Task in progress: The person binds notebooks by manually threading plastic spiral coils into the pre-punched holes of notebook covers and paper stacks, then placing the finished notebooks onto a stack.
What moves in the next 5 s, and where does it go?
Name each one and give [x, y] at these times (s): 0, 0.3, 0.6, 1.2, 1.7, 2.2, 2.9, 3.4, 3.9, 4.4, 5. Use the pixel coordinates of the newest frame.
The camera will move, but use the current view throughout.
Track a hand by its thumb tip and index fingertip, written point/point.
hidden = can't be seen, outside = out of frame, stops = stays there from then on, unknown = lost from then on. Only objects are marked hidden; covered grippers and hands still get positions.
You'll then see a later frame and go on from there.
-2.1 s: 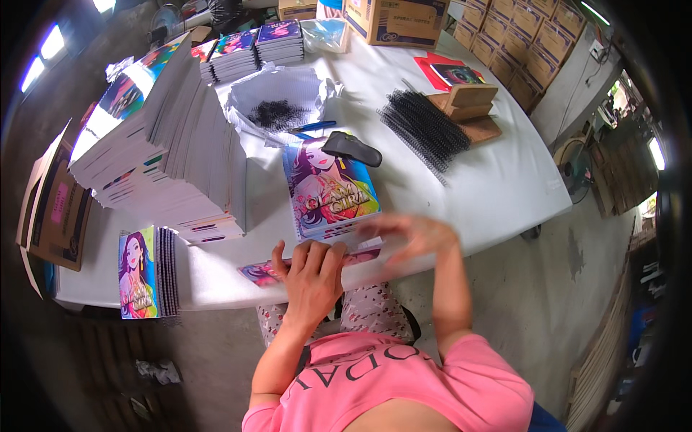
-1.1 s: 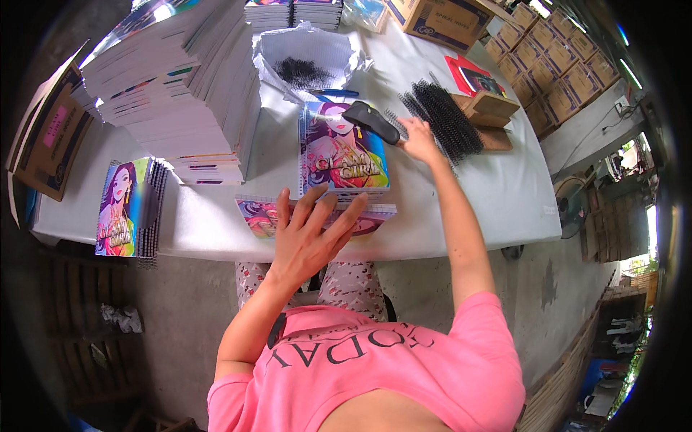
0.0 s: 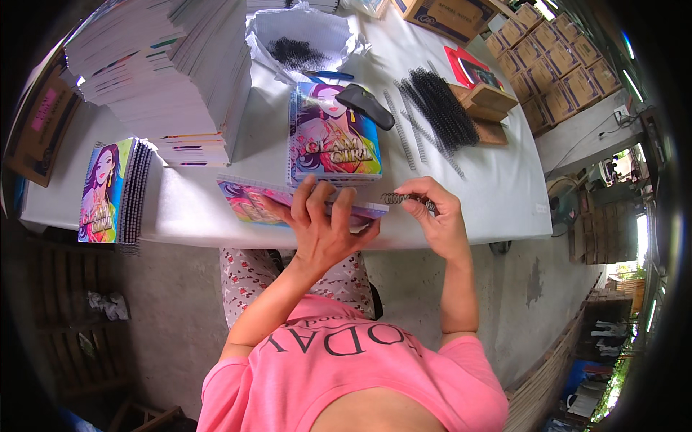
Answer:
Glam Girl notebook: [301, 207] [300, 203] [300, 202] [304, 204] [299, 207] [271, 210] [306, 208] [307, 216] [305, 221] [266, 222] [261, 208]
black rubber pad: [365, 106] [365, 106] [365, 106] [368, 106] [384, 197] [415, 195] [349, 194] [328, 148] [317, 111] [333, 131] [333, 131]
black spiral coil: [411, 201] [407, 211] [411, 216] [406, 230] [412, 229] [387, 227] [380, 215] [328, 201] [317, 203] [256, 252] [223, 225]
left hand: [369, 213]/[349, 190] [372, 213]/[351, 187] [374, 217]/[352, 179] [363, 225]/[334, 193] [362, 225]/[326, 209] [366, 229]/[323, 185] [331, 207]/[284, 179] [315, 204]/[249, 160] [298, 183]/[245, 172] [159, 156]/[171, 145] [180, 179]/[188, 166]
right hand: [405, 200]/[397, 189] [405, 210]/[392, 200] [403, 206]/[396, 184] [381, 115]/[378, 102] [385, 196]/[381, 187] [384, 193]/[375, 189] [344, 179]/[336, 180] [326, 156]/[317, 146] [348, 120]/[325, 103] [303, 188]/[288, 167] [306, 192]/[300, 165]

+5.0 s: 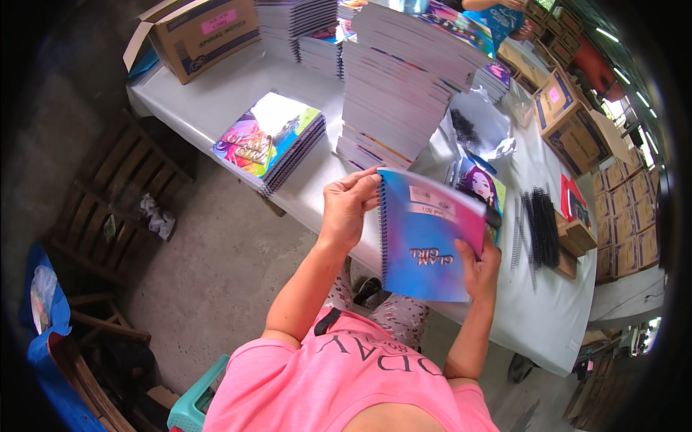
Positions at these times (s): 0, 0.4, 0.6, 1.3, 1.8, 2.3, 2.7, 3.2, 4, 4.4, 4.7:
Glam Girl notebook: [429, 235] [389, 240] [370, 242] [265, 118] [267, 129] [274, 127] stops
Glam Girl notebook: [481, 189] [481, 189] [481, 189] [481, 189] [481, 189] [481, 189] [475, 207] [532, 178] [446, 253] [435, 256] [452, 247]
black rubber pad: [492, 218] [492, 218] [492, 218] [492, 218] [492, 218] [492, 218] [492, 218] [506, 206] [494, 230] stops
black spiral coil: [383, 230] [353, 238] [325, 247] [315, 147] [298, 146] hidden hidden hidden hidden hidden hidden
left hand: [372, 175]/[380, 169] [334, 192]/[339, 189] [301, 204]/[302, 200] [168, 175]/[162, 161] [238, 142]/[224, 137] [247, 146]/[226, 131] [455, 250]/[444, 203] [456, 243]/[449, 199] [421, 256]/[414, 202] [438, 260]/[422, 211] [461, 272]/[466, 263]
right hand: [457, 242]/[461, 222] [439, 257]/[425, 232] [413, 256]/[414, 224] [300, 127]/[335, 91] [294, 140]/[316, 113] [516, 225]/[517, 222] [489, 215]/[488, 213] [543, 205]/[547, 210] [447, 280]/[457, 267] [442, 276]/[450, 269] [521, 239]/[526, 225]

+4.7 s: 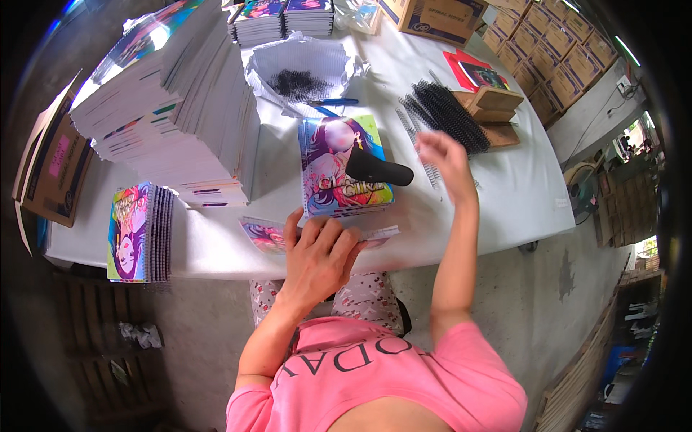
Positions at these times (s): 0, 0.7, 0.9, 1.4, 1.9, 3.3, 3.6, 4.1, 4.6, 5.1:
Glam Girl notebook: [319, 235] [320, 236] [318, 243] [316, 239] [313, 238] [328, 247] [326, 255] [318, 255] [328, 252] [335, 259]
black rubber pad: [377, 170] [377, 170] [377, 170] [377, 170] [377, 170] [403, 244] [422, 264] [402, 286] [342, 222] [377, 216]
black spiral coil: hidden [473, 106] [426, 204] [407, 230] [408, 246] [426, 268] [410, 268] [351, 262] [370, 254] [369, 256]
left hand: [359, 243]/[354, 234] [363, 246]/[365, 224] [381, 254]/[357, 223] [383, 240]/[358, 223] [386, 242]/[374, 215] [369, 258]/[333, 254] [368, 263]/[332, 257] [366, 265]/[329, 246] [331, 255]/[281, 243] [334, 254]/[280, 225]
right hand: [420, 154]/[418, 134] [459, 115]/[454, 83] [431, 210]/[415, 196] [409, 228]/[398, 222] [404, 243]/[393, 236] [405, 250]/[386, 247] [404, 246]/[386, 245] [394, 256]/[378, 253] [370, 233]/[349, 230] [350, 220]/[337, 208]

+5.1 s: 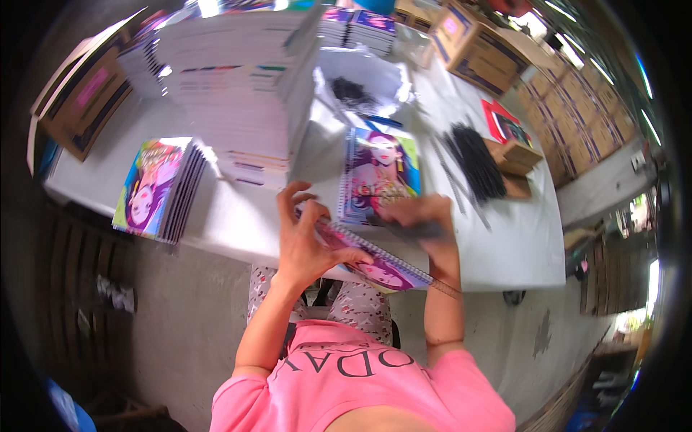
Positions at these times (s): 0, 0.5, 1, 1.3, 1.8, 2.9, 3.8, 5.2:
Glam Girl notebook: [365, 259] [369, 260] [329, 272] [351, 228] [347, 239] [223, 267] [161, 182] [152, 184]
black rubber pad: [413, 228] [341, 237] [396, 171] stops
black spiral coil: [398, 262] [385, 253] [306, 301] [294, 242] [292, 254] hidden [129, 173] hidden
left hand: [364, 255]/[322, 216] [363, 251]/[305, 196] [205, 274]/[244, 213] [267, 193]/[281, 178] [277, 215]/[278, 204] [147, 275]/[142, 247] [108, 215]/[121, 201] [392, 217]/[366, 181]
right hand: [388, 226]/[380, 212] [367, 227]/[348, 209] [357, 227]/[350, 207] [370, 228]/[366, 210] [366, 239]/[366, 225] [282, 249]/[239, 238] [196, 121]/[196, 126] [415, 167]/[421, 164]

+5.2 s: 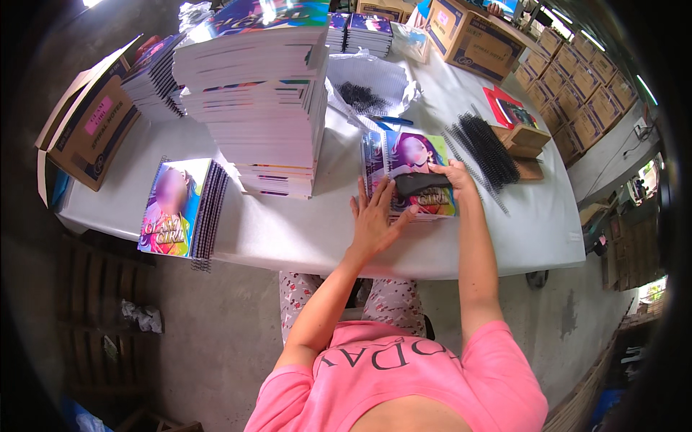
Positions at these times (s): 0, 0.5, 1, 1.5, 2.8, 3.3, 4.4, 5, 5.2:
Glam Girl notebook: [411, 173] [481, 119] [389, 238] [376, 237] [378, 234] [375, 231] [376, 237] [381, 235] [389, 238]
black rubber pad: [422, 183] [422, 183] [422, 183] [422, 183] [422, 183] [422, 183] [458, 248] [466, 263] [471, 232]
black spiral coil: hidden hidden hidden hidden [470, 229] [457, 248] [470, 263] [417, 246] [441, 250]
left hand: [416, 213]/[386, 182] [405, 201]/[366, 169] [365, 255]/[347, 230] [407, 245]/[408, 222] [438, 242]/[418, 226] [437, 245]/[431, 216] [432, 254]/[406, 241] [432, 254]/[405, 206] [401, 242]/[366, 209]
right hand: [430, 163]/[435, 159] [496, 140]/[508, 140] [408, 254]/[414, 232] [401, 254]/[401, 235] [466, 230]/[457, 219] [456, 255]/[450, 243] [466, 240]/[467, 236] [448, 238]/[438, 227] [441, 228]/[434, 215]

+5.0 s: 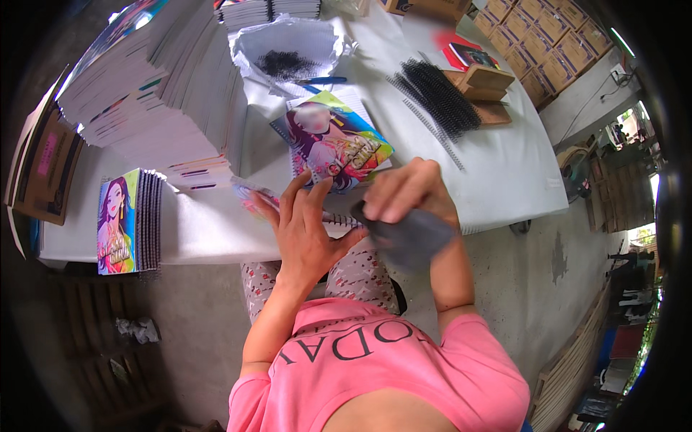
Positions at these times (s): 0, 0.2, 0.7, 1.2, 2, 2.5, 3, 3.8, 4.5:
Glam Girl notebook: [303, 213] [314, 214] [333, 213] [333, 210] [249, 269] [283, 213] [284, 218] [231, 259] [121, 313]
black rubber pad: [405, 235] [409, 197] [353, 185] [340, 144] [333, 130] [360, 129] stops
black spiral coil: [346, 220] [377, 220] [382, 212] [342, 198] [263, 289] [243, 241] [242, 245] [207, 273] hidden
left hand: [370, 225]/[321, 177] [329, 217]/[280, 188] [342, 211]/[293, 188] [334, 205]/[264, 168] [185, 259]/[201, 218] [197, 200]/[218, 187] [196, 210]/[214, 195] [169, 253]/[169, 246] [134, 324]/[121, 334]
right hand: [386, 205]/[367, 195] [376, 193]/[362, 181] [349, 182]/[339, 175] [342, 174]/[321, 154] [345, 158]/[330, 134] [307, 201]/[305, 170] [312, 205]/[310, 179] [284, 242]/[251, 232] [188, 347]/[146, 299]

